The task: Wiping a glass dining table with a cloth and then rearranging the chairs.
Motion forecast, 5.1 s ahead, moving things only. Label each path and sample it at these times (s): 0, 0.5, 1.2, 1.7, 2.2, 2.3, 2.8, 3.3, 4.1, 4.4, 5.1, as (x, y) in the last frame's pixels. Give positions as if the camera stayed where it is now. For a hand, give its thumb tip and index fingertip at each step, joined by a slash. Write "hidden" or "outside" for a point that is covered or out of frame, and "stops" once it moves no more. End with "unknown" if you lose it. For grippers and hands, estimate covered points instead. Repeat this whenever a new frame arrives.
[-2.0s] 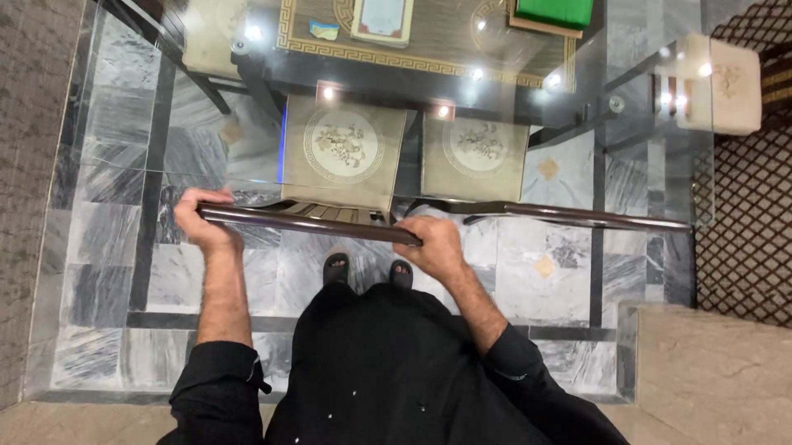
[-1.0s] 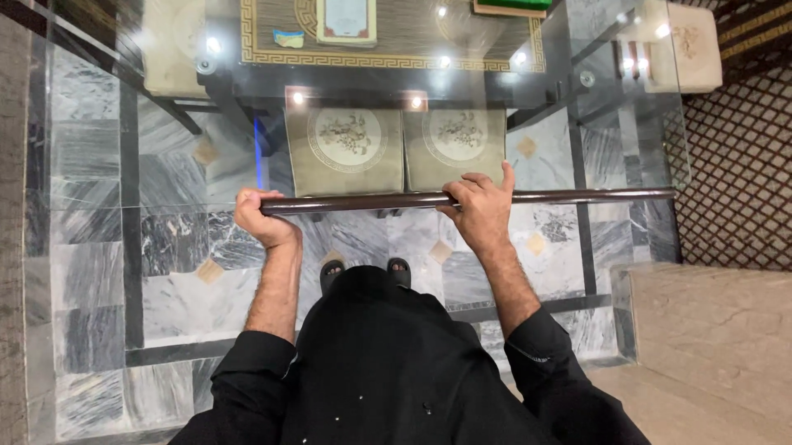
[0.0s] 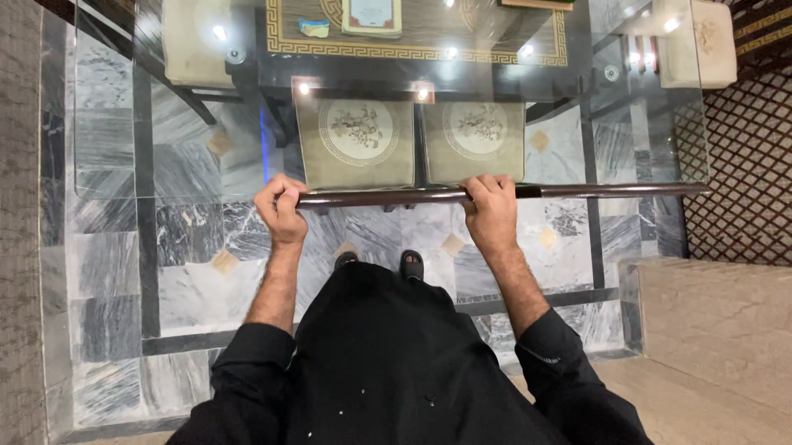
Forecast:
dark wooden chair with cream seat: (480, 153) (480, 153) (492, 152) (483, 153) (473, 151) (471, 151) (470, 150) (452, 148) stops
left hand: (291, 192)/(299, 198) (347, 183)/(336, 188) (544, 207)/(543, 181) (530, 189)/(537, 182) (526, 188)/(531, 185) (528, 189)/(534, 184) (559, 200)/(561, 186) (601, 215)/(631, 179) (718, 235)/(742, 211) (759, 227)/(781, 211) outside
right hand: (468, 202)/(462, 185) (457, 214)/(465, 179) (576, 204)/(614, 173) (611, 196)/(676, 171) (601, 193)/(671, 169) (603, 194)/(669, 168) (602, 199)/(669, 168) (607, 222)/(669, 178) (725, 238)/(754, 209) (758, 233)/(785, 209) outside

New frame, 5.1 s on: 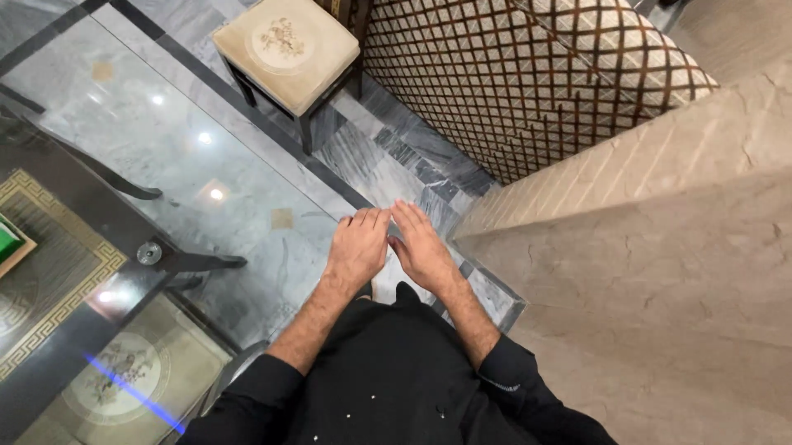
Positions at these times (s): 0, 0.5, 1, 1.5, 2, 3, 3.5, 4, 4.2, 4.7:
dark wooden chair with cream seat: (309, 49) (309, 49) (309, 49) (309, 49) (309, 49) (316, 17) (303, 34) (276, 43) (272, 53) (261, 75)
left hand: (382, 237)/(385, 212) (381, 172)/(378, 147) (405, 60)/(398, 35) (396, 6)/outside outside outside outside outside outside outside
right hand: (392, 241)/(393, 207) (390, 173)/(384, 143) (413, 57)/(404, 27) (403, 1)/outside outside outside outside outside outside outside

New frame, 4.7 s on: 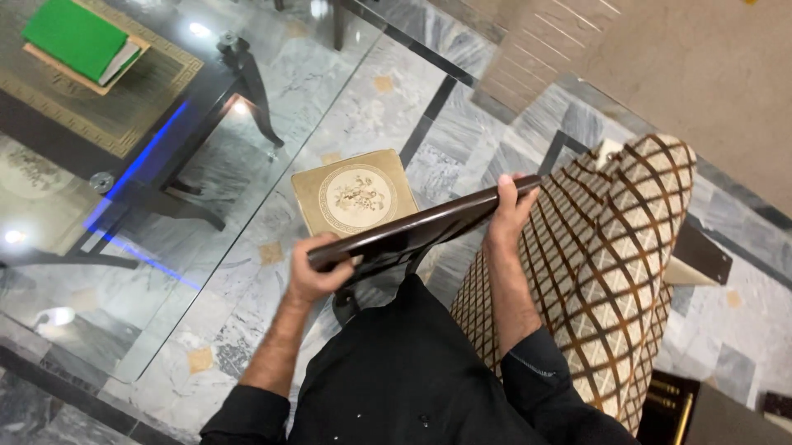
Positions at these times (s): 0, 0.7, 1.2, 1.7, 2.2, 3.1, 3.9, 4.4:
dark wooden chair with cream seat: (375, 216) (361, 209) (348, 201) (309, 204) (317, 210) (314, 214) (309, 201) (306, 198)
left hand: (346, 263)/(346, 259) (335, 278)/(330, 273) (334, 274)/(328, 262) (303, 270)/(300, 260) (322, 277)/(316, 269) (324, 281)/(309, 276) (312, 238)/(300, 241) (305, 232)/(291, 235)
right hand: (508, 180)/(519, 174) (482, 136)/(470, 150) (456, 90)/(444, 102) (413, 103)/(403, 119) (433, 124)/(418, 140) (422, 145)/(413, 152) (404, 94)/(396, 104) (398, 84)/(386, 96)

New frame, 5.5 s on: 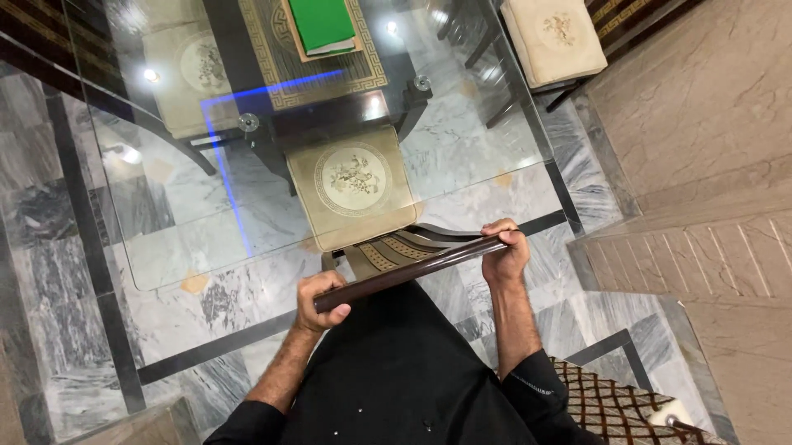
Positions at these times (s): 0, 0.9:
dark wooden chair with cream seat: (365, 220) (356, 192)
left hand: (350, 303)/(340, 291) (345, 252)/(337, 242)
right hand: (509, 235)/(494, 233) (502, 186)/(488, 188)

